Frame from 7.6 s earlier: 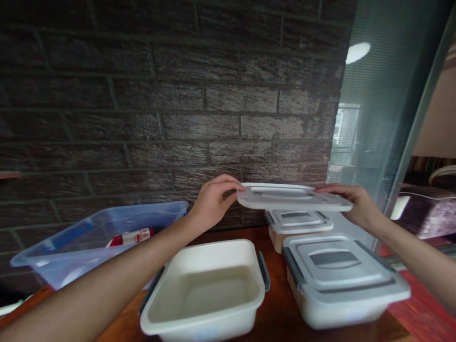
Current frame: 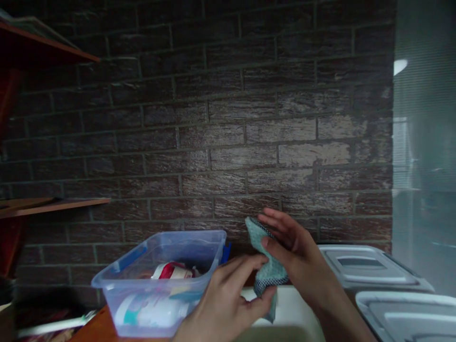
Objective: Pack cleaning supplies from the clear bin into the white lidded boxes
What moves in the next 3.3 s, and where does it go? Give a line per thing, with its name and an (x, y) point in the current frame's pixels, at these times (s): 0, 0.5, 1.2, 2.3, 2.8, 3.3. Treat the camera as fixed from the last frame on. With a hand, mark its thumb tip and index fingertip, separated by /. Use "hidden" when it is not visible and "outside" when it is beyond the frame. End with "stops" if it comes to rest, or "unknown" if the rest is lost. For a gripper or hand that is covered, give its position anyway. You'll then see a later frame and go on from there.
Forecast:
light green cleaning cloth: (268, 262) (268, 273) (241, 274) (252, 299) (252, 294) (231, 266)
left hand: (268, 289)/(270, 264) (266, 260)/(257, 264) (230, 236)/(229, 239) (237, 242)/(243, 244) (229, 239)/(237, 244) (189, 217)/(193, 223)
right hand: (262, 239)/(265, 213) (257, 254)/(259, 220) (269, 243)/(266, 218) (252, 259)/(262, 268) (259, 243)/(265, 261) (265, 236)/(269, 252)

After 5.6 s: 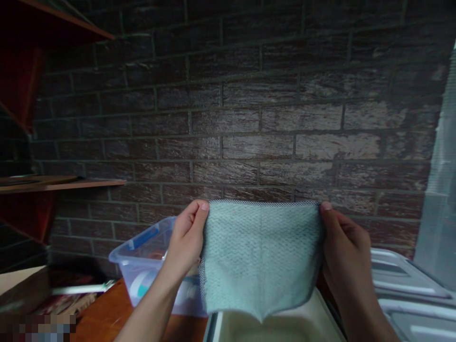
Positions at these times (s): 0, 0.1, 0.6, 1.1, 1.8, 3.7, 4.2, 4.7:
light green cleaning cloth: (261, 256) (263, 264) (266, 262) (263, 260) (261, 252) (269, 261) (261, 269) (264, 268)
left hand: (209, 205)/(209, 219) (210, 206)/(209, 217) (214, 210)/(217, 214) (217, 207)/(218, 213) (211, 206)/(213, 222) (213, 210)/(216, 216) (207, 203)/(215, 209) (210, 212)/(215, 214)

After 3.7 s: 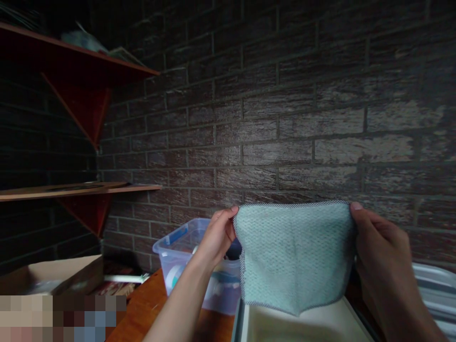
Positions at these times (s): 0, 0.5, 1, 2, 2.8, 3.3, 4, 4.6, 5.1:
light green cleaning cloth: (294, 256) (287, 263) (289, 263) (286, 256) (292, 250) (286, 246) (290, 237) (281, 245) (289, 266)
left hand: (241, 208)/(244, 213) (235, 202)/(241, 208) (237, 211)/(241, 213) (244, 206)/(246, 218) (251, 216)/(254, 212) (246, 207)/(246, 216) (247, 209)/(252, 211) (250, 213)/(251, 210) (273, 233)/(264, 228)

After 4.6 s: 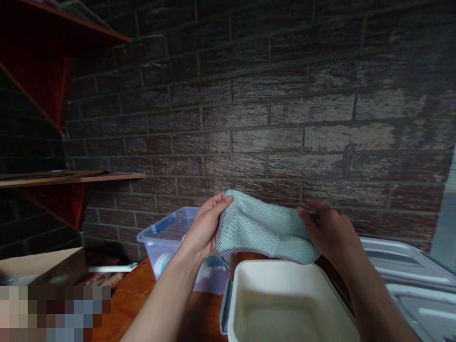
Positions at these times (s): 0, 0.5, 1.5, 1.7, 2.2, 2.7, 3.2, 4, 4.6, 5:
light green cleaning cloth: (266, 230) (273, 249) (312, 276) (310, 270) (295, 245) (281, 238) (263, 228) (270, 226) (285, 251) (292, 291)
left hand: (236, 200)/(238, 197) (259, 219)/(249, 214) (286, 281)/(292, 246) (279, 274)/(284, 257) (258, 230)/(253, 220) (226, 204)/(226, 197) (215, 197)/(214, 193) (229, 202)/(227, 191) (251, 229)/(255, 222) (282, 247)/(277, 247)
right hand: (301, 210)/(306, 205) (275, 243)/(275, 238) (317, 223)/(303, 216) (330, 211)/(311, 204) (325, 216)/(329, 217) (314, 222)/(305, 205) (306, 221)/(293, 205) (310, 203)/(314, 186) (299, 213)/(298, 223) (279, 234)/(275, 219)

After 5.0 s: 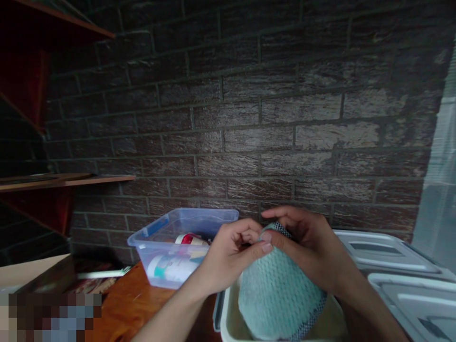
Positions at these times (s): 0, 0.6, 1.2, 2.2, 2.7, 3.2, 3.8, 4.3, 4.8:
light green cleaning cloth: (278, 287) (274, 276) (273, 277) (268, 262) (260, 253) (261, 252) (262, 252) (252, 260) (251, 253)
left hand: (269, 246)/(265, 246) (264, 233)/(264, 219) (262, 232)/(258, 207) (263, 227)/(259, 241) (254, 219)/(250, 233) (256, 221)/(250, 236) (259, 225)/(252, 236) (247, 210)/(248, 218) (243, 209)/(245, 213)
right hand: (266, 233)/(264, 219) (268, 231)/(263, 229) (265, 234)/(264, 223) (280, 210)/(288, 229) (273, 216)/(281, 209) (273, 216)/(278, 213) (275, 211)/(279, 221) (264, 229)/(271, 237) (264, 229)/(274, 236)

